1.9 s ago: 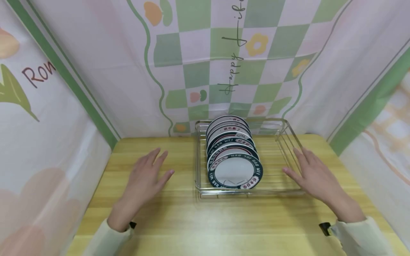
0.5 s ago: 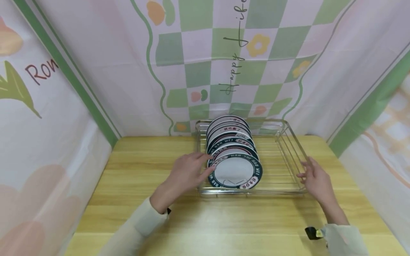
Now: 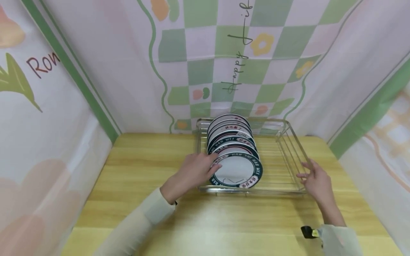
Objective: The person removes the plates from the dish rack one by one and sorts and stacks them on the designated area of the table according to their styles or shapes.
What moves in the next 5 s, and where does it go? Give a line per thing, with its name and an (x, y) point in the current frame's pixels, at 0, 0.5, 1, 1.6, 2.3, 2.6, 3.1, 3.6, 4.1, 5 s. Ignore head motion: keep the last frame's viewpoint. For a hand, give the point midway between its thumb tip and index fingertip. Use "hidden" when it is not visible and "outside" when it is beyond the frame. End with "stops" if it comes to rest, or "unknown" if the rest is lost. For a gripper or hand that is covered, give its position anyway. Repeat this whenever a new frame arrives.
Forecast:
white plate with lettered teal rim: (235, 170) (235, 171) (236, 172) (237, 174) (238, 168) (237, 160) (217, 140) (174, 126) (149, 127) (133, 139)
left hand: (228, 163) (228, 163) (230, 165) (232, 167) (231, 162) (226, 158) (203, 145) (163, 134) (142, 136) (130, 148)

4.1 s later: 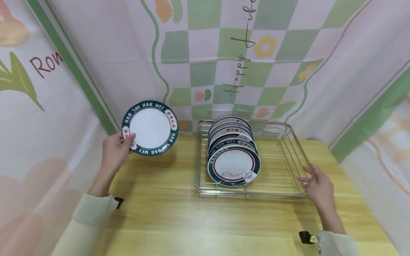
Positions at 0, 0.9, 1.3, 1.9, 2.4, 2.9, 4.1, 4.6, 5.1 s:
white plate with lettered teal rim: (150, 128) (134, 140) (133, 143) (130, 145) stops
left hand: (143, 137) (130, 148) (129, 152) (126, 154) (125, 155) (125, 157) (126, 158) (126, 158) (130, 146)

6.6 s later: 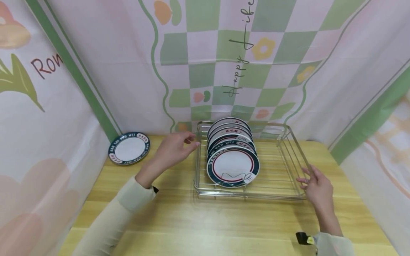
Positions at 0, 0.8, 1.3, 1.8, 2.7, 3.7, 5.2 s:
teal-rimmed plate with red ring: (233, 166) (233, 166) (233, 166) (233, 167) (235, 171) (236, 168) (189, 121)
left hand: (207, 141) (225, 151) (230, 155) (230, 157) (235, 168) (234, 166) (186, 124)

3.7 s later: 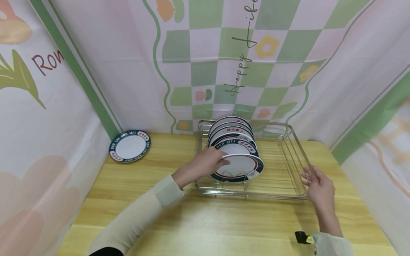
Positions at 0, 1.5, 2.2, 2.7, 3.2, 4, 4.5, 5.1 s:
teal-rimmed plate with red ring: (237, 167) (191, 119) (168, 129) (169, 140) (172, 145) (174, 149) (176, 152) (176, 153)
left hand: (235, 165) (188, 123) (166, 133) (167, 143) (171, 147) (170, 151) (172, 155) (171, 159)

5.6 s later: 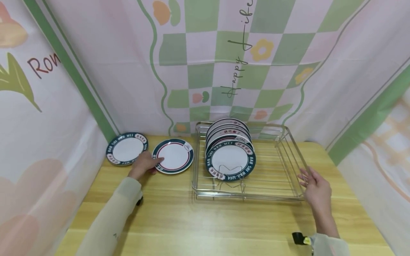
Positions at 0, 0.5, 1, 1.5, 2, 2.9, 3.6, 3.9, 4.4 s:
left hand: (168, 163) (166, 164) (164, 164) (166, 157) (191, 143) (221, 147) (225, 153) stops

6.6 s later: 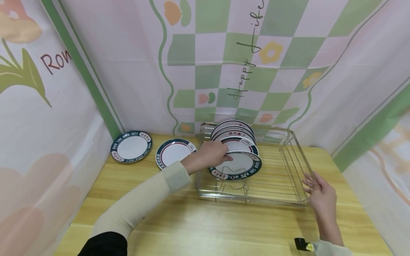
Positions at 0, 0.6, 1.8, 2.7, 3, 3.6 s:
white plate with lettered teal rim: (235, 165) (236, 154) (199, 124) (135, 121) (131, 131) (128, 140)
left hand: (236, 160) (231, 151) (189, 133) (132, 127) (126, 136) (127, 146)

